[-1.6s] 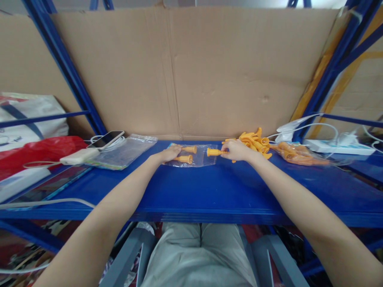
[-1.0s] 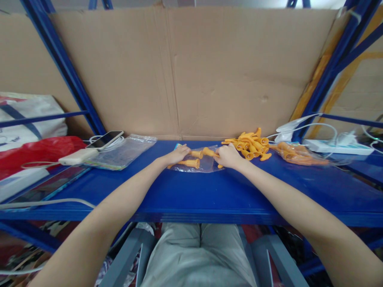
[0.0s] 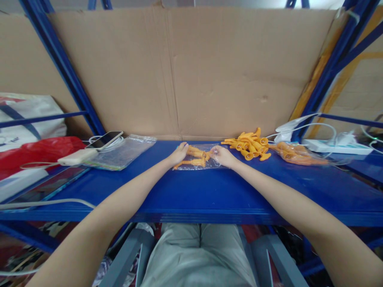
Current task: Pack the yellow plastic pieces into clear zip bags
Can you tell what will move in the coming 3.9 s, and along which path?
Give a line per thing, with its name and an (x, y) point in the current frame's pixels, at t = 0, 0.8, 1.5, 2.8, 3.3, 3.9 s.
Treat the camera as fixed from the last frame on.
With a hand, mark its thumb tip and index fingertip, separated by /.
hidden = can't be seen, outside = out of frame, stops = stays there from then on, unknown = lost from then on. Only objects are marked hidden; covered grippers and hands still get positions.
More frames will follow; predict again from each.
yellow plastic piece: (205, 155) (201, 154) (200, 151) (199, 150) (199, 150) hidden
yellow plastic piece: hidden hidden (232, 143) (229, 142) (226, 149) (213, 155)
left hand: (187, 143)/(187, 142) (195, 154)/(194, 155) (195, 154)/(194, 155) (194, 153)/(193, 155) (194, 153)/(193, 155) (198, 153)/(196, 156)
right hand: (212, 155)/(210, 153) (208, 156)/(208, 157) (207, 160)/(201, 161) (231, 137)/(235, 136) (222, 153)/(219, 152) (209, 159)/(207, 161)

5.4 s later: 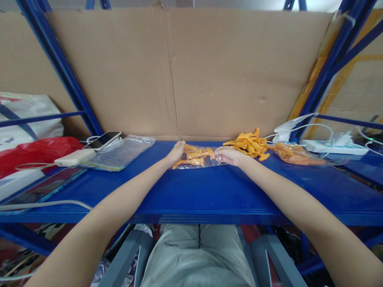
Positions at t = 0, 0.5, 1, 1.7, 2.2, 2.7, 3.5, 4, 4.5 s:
yellow plastic piece: (205, 152) (200, 153) (196, 151) (196, 151) hidden hidden hidden hidden hidden
yellow plastic piece: hidden hidden (234, 143) (233, 141) (222, 149) (222, 155) (213, 149) (210, 150) (210, 154)
right hand: (212, 155)/(214, 153) (209, 160)/(205, 158) (231, 145)/(232, 144) (237, 137)/(238, 134) (216, 153)/(215, 146) (233, 158)/(232, 159) (219, 151)/(220, 151) (214, 152)/(213, 150) (214, 151)/(212, 149)

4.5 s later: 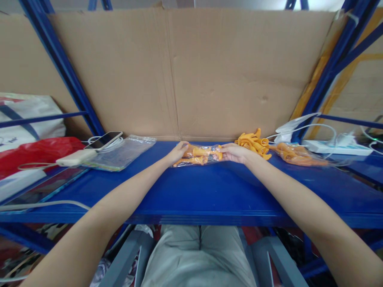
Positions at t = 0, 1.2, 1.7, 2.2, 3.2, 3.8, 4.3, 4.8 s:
clear zip bag: (199, 155) (199, 157) (200, 157) (201, 156) (200, 168) stops
yellow plastic piece: (211, 155) (206, 158) (204, 159) (204, 159) hidden hidden hidden hidden
left hand: (188, 146)/(190, 144) (191, 143)/(192, 144) (190, 147)/(193, 145) (189, 150)/(193, 146) (192, 149)/(190, 146) (192, 150)/(189, 148) (186, 155)/(188, 156) (186, 149)/(191, 151)
right hand: (215, 151)/(213, 150) (209, 155)/(214, 159) (213, 159)/(216, 162) (215, 154)/(218, 156) (214, 151)/(218, 151) (216, 153)/(215, 151) (221, 156)/(221, 157) (213, 148)/(220, 152)

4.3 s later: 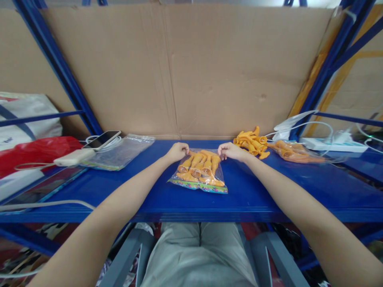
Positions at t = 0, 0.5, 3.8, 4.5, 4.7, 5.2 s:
clear zip bag: (200, 170) (200, 169) (294, 147) stops
clear zip bag: (119, 152) (119, 152) (124, 149) (188, 148) stops
left hand: (185, 153)/(187, 155) (185, 148)/(190, 150) (150, 143)/(150, 143) (193, 157)/(199, 155) stops
right hand: (220, 154)/(219, 155) (211, 146)/(219, 150) (235, 149)/(232, 147) (237, 144)/(238, 142) (234, 149)/(235, 148) (236, 149)/(233, 146)

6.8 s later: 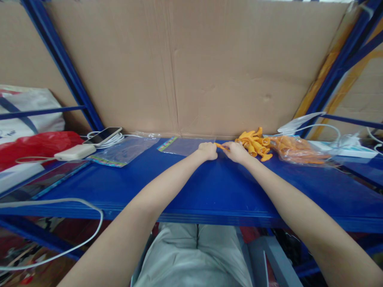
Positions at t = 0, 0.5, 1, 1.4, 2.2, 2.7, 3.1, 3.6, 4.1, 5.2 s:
clear zip bag: (186, 147) (184, 147) (182, 148) (182, 148) (180, 149) (180, 149) (181, 149) (190, 150) (192, 151) (206, 155)
yellow plastic piece: (223, 147) (220, 152) (226, 154) (223, 149) (217, 152) (224, 143) (223, 145) (220, 149) (213, 155) (198, 156)
left hand: (215, 155)/(215, 151) (214, 154)/(207, 158) (205, 149)/(205, 153) (210, 151)/(208, 155) (208, 152)/(206, 156) (207, 150)/(204, 153) (203, 156)/(203, 152) (213, 154)/(215, 152) (212, 146)/(213, 144) (183, 146)/(187, 146)
right hand: (225, 149)/(220, 147) (223, 153)/(218, 152) (231, 159)/(231, 154) (230, 151)/(232, 152) (220, 154)/(220, 151) (228, 147)/(230, 143) (228, 148)/(228, 145) (219, 153)/(216, 149) (210, 158)/(208, 156) (209, 161)/(206, 156)

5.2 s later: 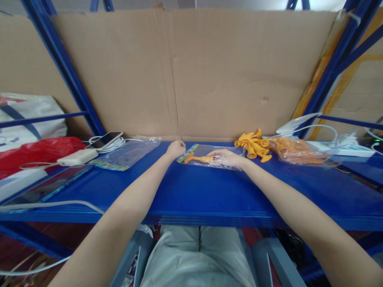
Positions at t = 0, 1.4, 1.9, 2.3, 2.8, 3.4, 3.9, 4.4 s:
clear zip bag: (207, 157) (197, 152) (196, 152) (201, 155) (206, 160) (209, 159) (213, 159) (201, 152)
yellow plastic piece: (199, 159) (190, 157) stops
yellow plastic piece: hidden (244, 142) (228, 142) (216, 152) (215, 155) (211, 153) (207, 155) (207, 155)
left hand: (183, 149)/(187, 148) (182, 150)/(182, 144) (183, 150)/(183, 145) (189, 152)/(190, 146) (200, 157)/(202, 149) (195, 144)/(201, 143) (205, 154)/(206, 150) (191, 150)/(194, 147)
right hand: (210, 163)/(206, 159) (245, 147)/(245, 146) (233, 141)/(231, 140) (220, 151)/(218, 151) (218, 156)/(213, 156) (214, 155)/(210, 155) (223, 152)/(220, 154) (235, 151)/(238, 152)

